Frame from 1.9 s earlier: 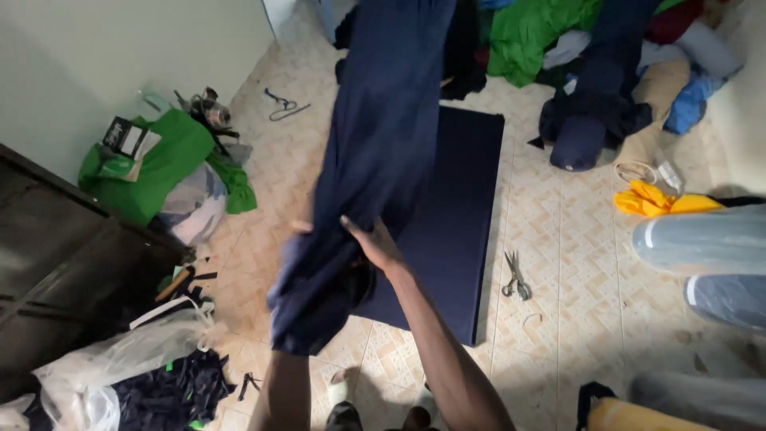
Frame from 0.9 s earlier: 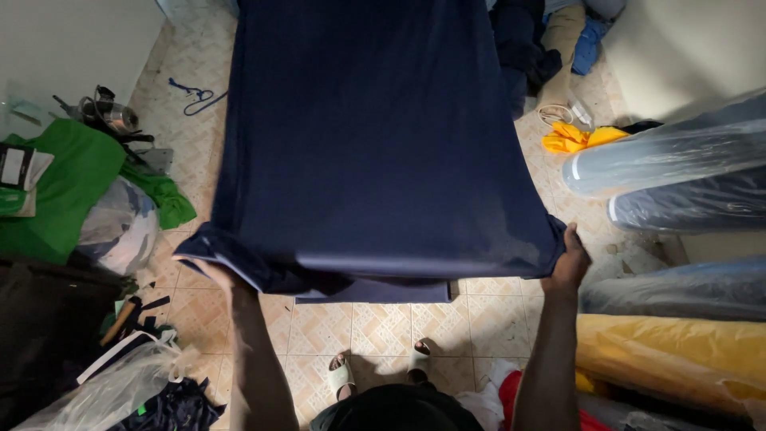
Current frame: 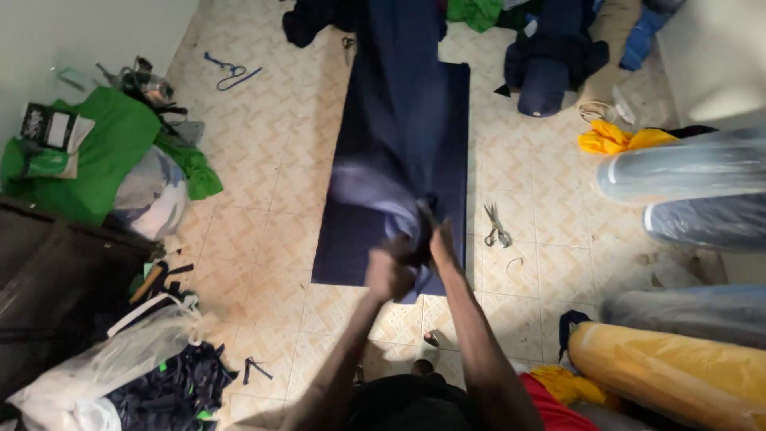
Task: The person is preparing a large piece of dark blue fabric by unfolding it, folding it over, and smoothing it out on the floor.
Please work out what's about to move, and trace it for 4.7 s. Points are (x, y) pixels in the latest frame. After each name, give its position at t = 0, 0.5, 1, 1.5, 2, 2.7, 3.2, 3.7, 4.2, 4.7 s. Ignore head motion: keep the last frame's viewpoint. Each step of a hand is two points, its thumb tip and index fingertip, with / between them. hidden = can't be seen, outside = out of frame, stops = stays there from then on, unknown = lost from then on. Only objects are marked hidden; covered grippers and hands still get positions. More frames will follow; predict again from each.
dark blue fabric sheet: (401, 120) (431, 144) (427, 126) (423, 122) (400, 137) (401, 131) (410, 151) (438, 155) (418, 155) (422, 149)
left hand: (400, 255)/(404, 248) (388, 199)/(406, 222) (349, 210)/(349, 208) (371, 220)/(373, 218) (382, 219)/(378, 230) (404, 213)/(399, 220) (330, 221)/(324, 222) (272, 216)/(266, 222) (394, 228)/(387, 228) (414, 244)/(415, 240)
right hand: (434, 215)/(436, 211) (429, 231)/(438, 217) (512, 201)/(517, 206) (482, 210)/(482, 211) (431, 232)/(437, 232) (419, 208)/(424, 205) (484, 252)/(493, 248) (602, 261)/(611, 264) (437, 258)/(439, 256) (422, 257)/(425, 255)

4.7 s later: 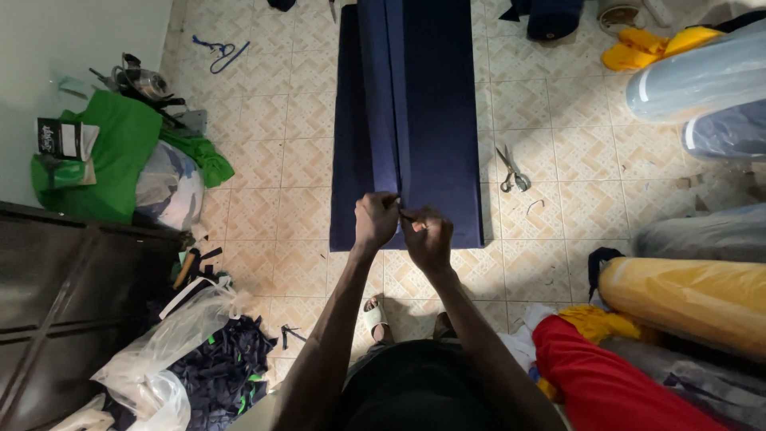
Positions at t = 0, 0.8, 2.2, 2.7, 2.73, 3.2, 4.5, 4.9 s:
dark blue fabric sheet: (385, 102) (400, 113) (280, 86) (255, 97) (254, 97) (317, 108) (404, 215) (403, 211)
right hand: (398, 217)/(400, 214) (412, 223)/(414, 219) (397, 234)/(385, 238) (418, 235)/(415, 234) (422, 230)/(419, 230) (508, 176)/(507, 173) (482, 236)/(484, 240) (482, 240)/(486, 244)

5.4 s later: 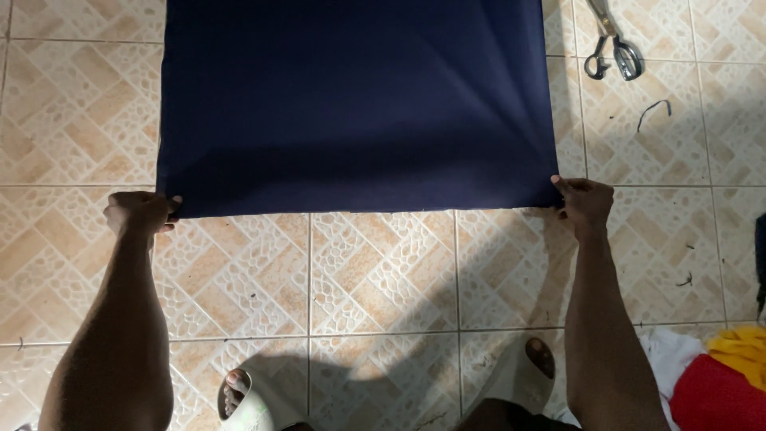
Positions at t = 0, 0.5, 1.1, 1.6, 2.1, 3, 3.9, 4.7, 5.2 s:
dark blue fabric sheet: (357, 102) (360, 115) (365, 122) (373, 127) (372, 117) (273, 76) stops
left hand: (183, 198)/(171, 200) (179, 197)/(172, 204) (183, 195)/(172, 201) (181, 201)/(170, 200) (320, 131)/(335, 131) (549, 146)/(548, 120) (488, 70)/(487, 57) outside outside
right hand: (550, 174)/(558, 184) (550, 181)/(558, 191) (556, 189)/(558, 199) (556, 194)/(558, 203) (565, 197)/(568, 206) (555, 70)/(556, 64) (592, 29)/(588, 44) (555, 83)/(554, 88) (566, 75)/(569, 78)

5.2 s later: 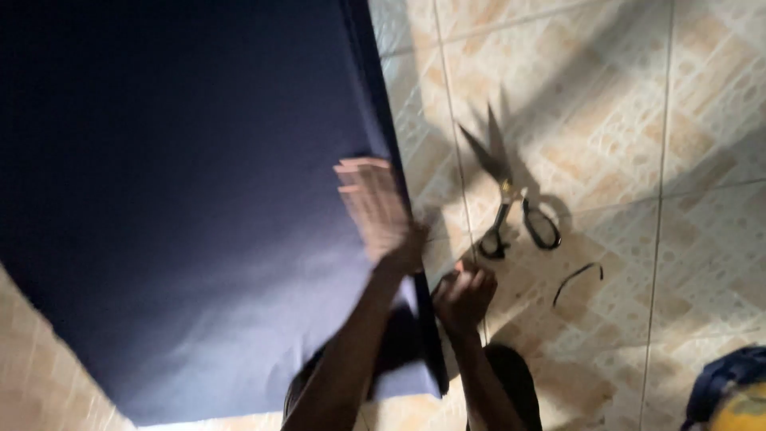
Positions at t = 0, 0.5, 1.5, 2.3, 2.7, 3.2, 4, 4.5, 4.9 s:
left hand: (379, 179)/(357, 149) (413, 291)/(403, 269) (471, 397)/(443, 377) (311, 402)/(297, 391) (243, 399)/(216, 395) (247, 394)/(200, 406) (300, 410)/(272, 388) stops
right hand: (458, 272)/(462, 273) (455, 285)/(457, 278) (477, 255)/(482, 271) (301, 406)/(304, 398) (299, 396)/(304, 388) (296, 402)/(304, 388) (300, 387)/(310, 363) (298, 389)/(308, 368) (296, 394)/(307, 370)

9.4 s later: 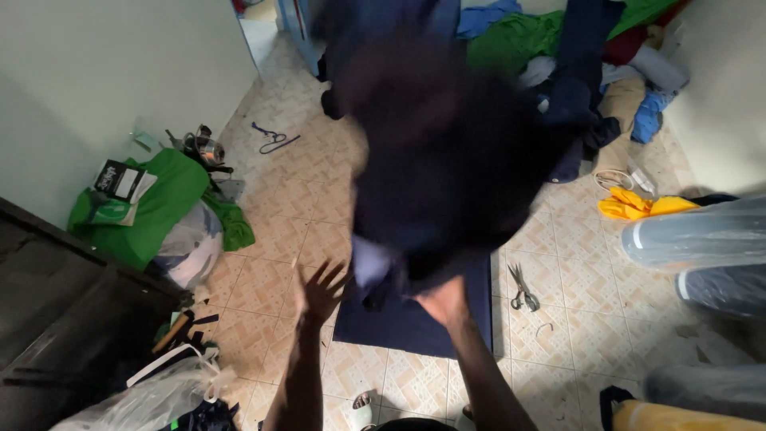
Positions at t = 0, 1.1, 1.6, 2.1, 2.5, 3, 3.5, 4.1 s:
dark blue fabric sheet: (437, 150) (471, 206) (443, 179) (437, 190) (458, 192) (465, 192) (452, 184) (447, 196)
left hand: (297, 260)/(330, 255) (452, 297)/(446, 264) (459, 274)/(459, 270) (411, 267)/(408, 250) (451, 284)/(463, 268) (400, 283)/(389, 291) (428, 327)/(424, 332) (444, 307)/(431, 302)
right hand: (448, 247)/(415, 255) (520, 270)/(508, 273) (466, 258)/(459, 276) (479, 278)/(473, 276) (477, 259)/(472, 267) (518, 301)/(509, 312) (480, 311)/(484, 321) (466, 318)/(464, 323)

